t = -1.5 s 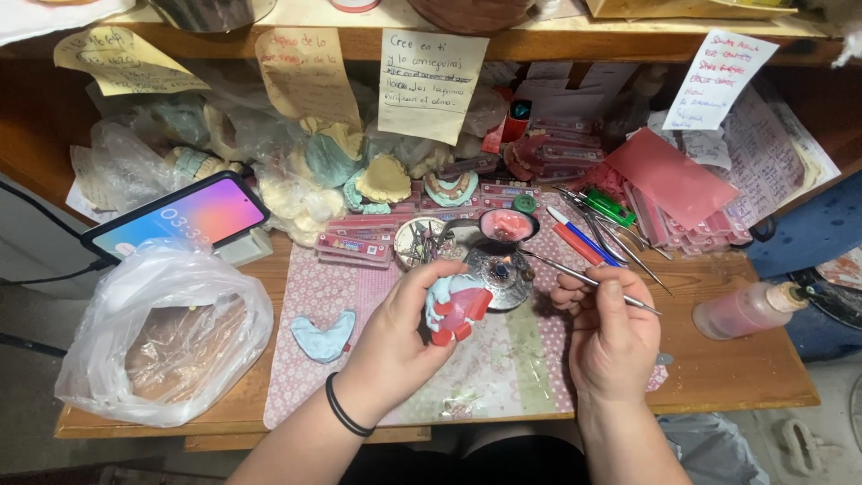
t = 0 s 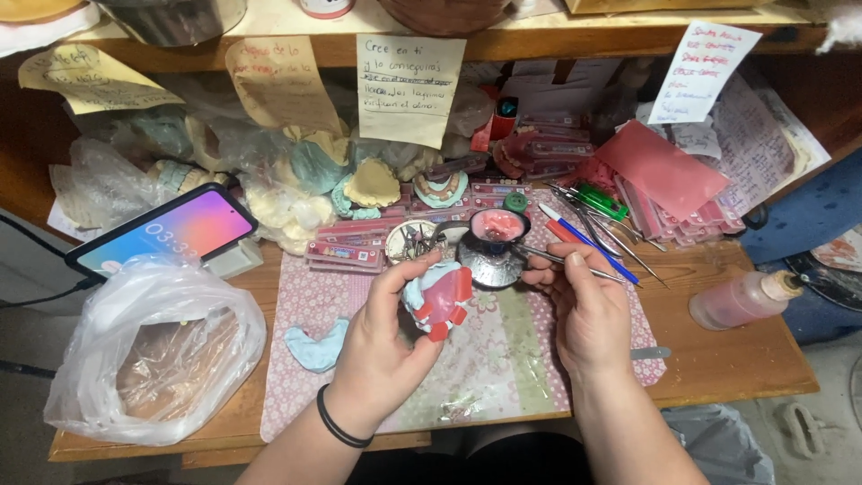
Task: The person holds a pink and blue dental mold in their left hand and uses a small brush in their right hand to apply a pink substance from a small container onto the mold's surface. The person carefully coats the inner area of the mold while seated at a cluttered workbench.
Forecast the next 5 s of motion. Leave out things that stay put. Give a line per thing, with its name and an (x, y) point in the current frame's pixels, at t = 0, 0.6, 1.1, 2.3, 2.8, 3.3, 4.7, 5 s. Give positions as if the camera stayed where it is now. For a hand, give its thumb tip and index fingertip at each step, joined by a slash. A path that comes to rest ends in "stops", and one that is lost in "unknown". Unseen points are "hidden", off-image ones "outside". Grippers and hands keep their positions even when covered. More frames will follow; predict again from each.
thin metal wax tool: (566, 261) (568, 265) (566, 265) (568, 268) (565, 268) (534, 328) stops
right hand: (573, 253)/(553, 250) (572, 256)/(556, 251) (571, 257)/(554, 252) (569, 259)/(554, 253) (568, 263)/(551, 255) (539, 332)/(517, 324) stops

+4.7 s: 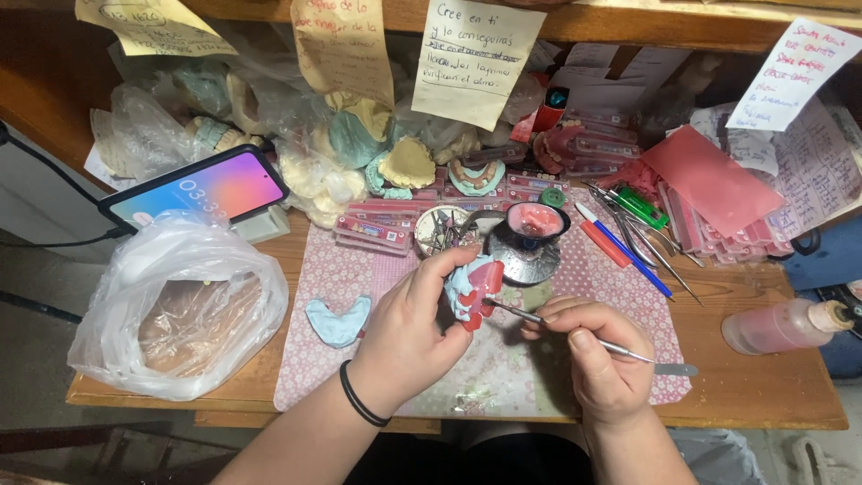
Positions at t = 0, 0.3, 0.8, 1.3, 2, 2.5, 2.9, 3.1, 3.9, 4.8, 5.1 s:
thin metal wax tool: (568, 330) (572, 330) (574, 338) (569, 345) (563, 348) (567, 354) (566, 352) (571, 342) (603, 277) stops
left hand: (462, 320)/(468, 254) (461, 321)/(469, 256) (466, 319)/(467, 253) (464, 321)/(465, 254) (470, 320)/(462, 253) (472, 317)/(461, 251) (473, 317)/(460, 253) (472, 322)/(459, 257) (466, 327)/(461, 234) stops
right hand: (574, 334)/(551, 326) (577, 335)/(553, 325) (581, 341)/(556, 331) (576, 351)/(550, 338) (569, 355)/(544, 339) (573, 359)/(548, 343) (573, 358)/(548, 342) (586, 351)/(562, 334) (612, 271)/(591, 263) stops

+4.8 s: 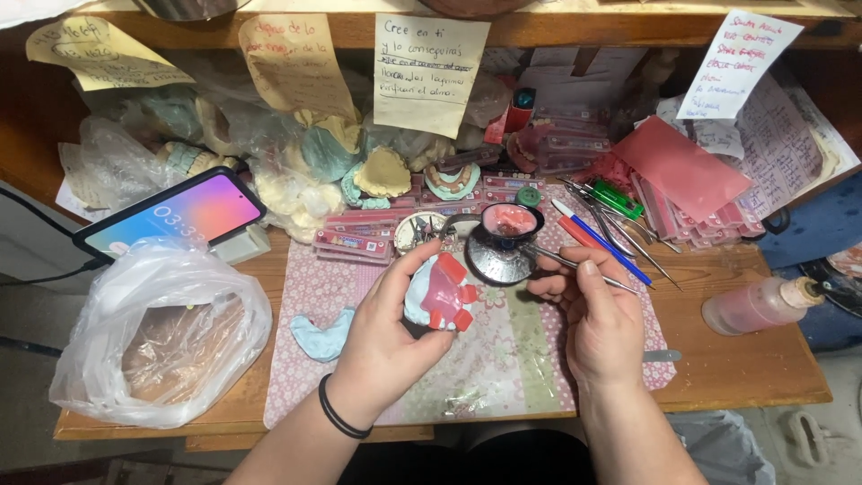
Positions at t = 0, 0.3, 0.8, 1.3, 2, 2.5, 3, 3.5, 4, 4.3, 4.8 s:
thin metal wax tool: (576, 267) (576, 267) (577, 269) (577, 269) (551, 333) (540, 340) (547, 332) (572, 318) (586, 264) (586, 293) (540, 334)
right hand: (584, 262)/(564, 255) (584, 262)/(564, 253) (585, 263)/(565, 254) (584, 263)/(565, 255) (563, 338)/(536, 329) (548, 345)/(522, 336) (555, 336)/(530, 329) (575, 315)/(551, 308) (588, 254)/(572, 250) (593, 287)/(571, 280) (545, 338)/(525, 330)

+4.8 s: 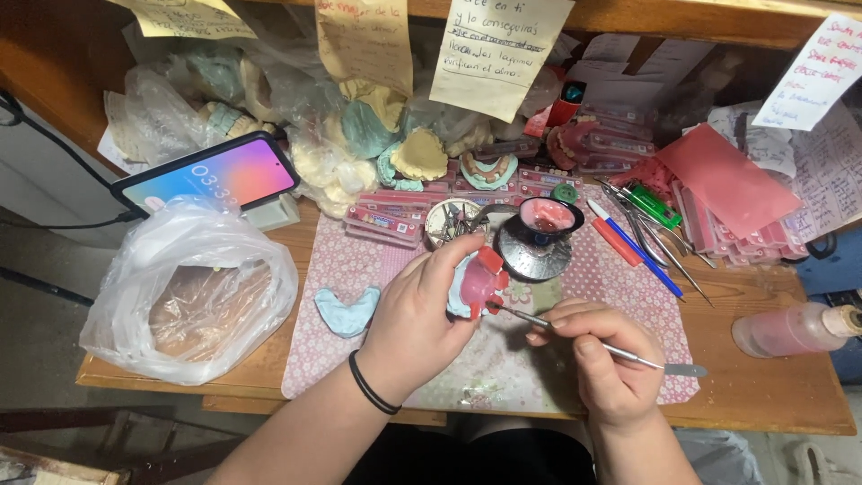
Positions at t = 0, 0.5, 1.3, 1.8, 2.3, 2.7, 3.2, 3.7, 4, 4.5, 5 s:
thin metal wax tool: (576, 335) (576, 337) (580, 331) (580, 333) (617, 312) (630, 264) (636, 297) (567, 327) (602, 317) (635, 272) (627, 275)
left hand: (467, 312)/(478, 240) (468, 312)/(475, 238) (473, 312)/(476, 240) (476, 314)/(474, 241) (479, 316)/(473, 240) (473, 316)/(473, 221) (464, 317)/(474, 252) (460, 308)/(475, 249) (464, 305)/(471, 242) (468, 304)/(462, 245) (473, 303)/(455, 240)
right hand: (583, 339)/(560, 329) (582, 343)/(560, 331) (584, 341)/(563, 326) (583, 342)/(564, 327) (620, 313)/(602, 298) (636, 257)/(618, 250) (639, 293)/(616, 282) (574, 338)/(556, 321) (603, 322)/(586, 304) (641, 269)/(628, 261) (675, 250)/(648, 258)

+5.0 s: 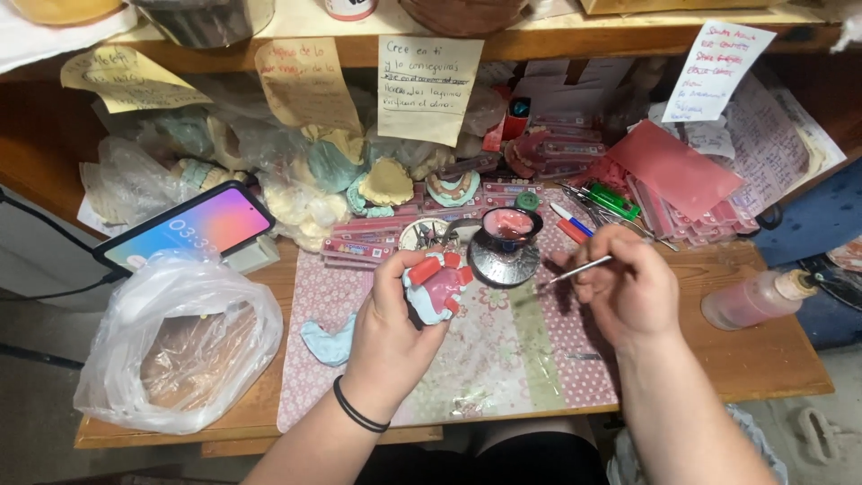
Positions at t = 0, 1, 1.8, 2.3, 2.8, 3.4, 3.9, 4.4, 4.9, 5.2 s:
blue dental mold with pink wax: (436, 287) (431, 285) (441, 285) (441, 283) (438, 281) (440, 282) (450, 286) (457, 292) stops
thin metal wax tool: (583, 268) (608, 313) (575, 296) (571, 297) (574, 302) (575, 300) (575, 301) (544, 335) (535, 334) (533, 335)
left hand: (446, 314)/(419, 258) (445, 316)/(414, 253) (442, 318)/(430, 258) (449, 319)/(425, 254) (443, 319)/(423, 254) (436, 316)/(428, 256) (437, 322)/(441, 261) (438, 326)/(453, 267) stops
right hand: (621, 240)/(600, 250) (631, 300)/(611, 307) (580, 292)/(562, 285) (579, 294)/(559, 289) (581, 297)/(562, 293) (585, 295)/(565, 289) (585, 296)/(565, 290) (548, 339)/(528, 326) (537, 337)/(518, 328) (539, 338)/(517, 328)

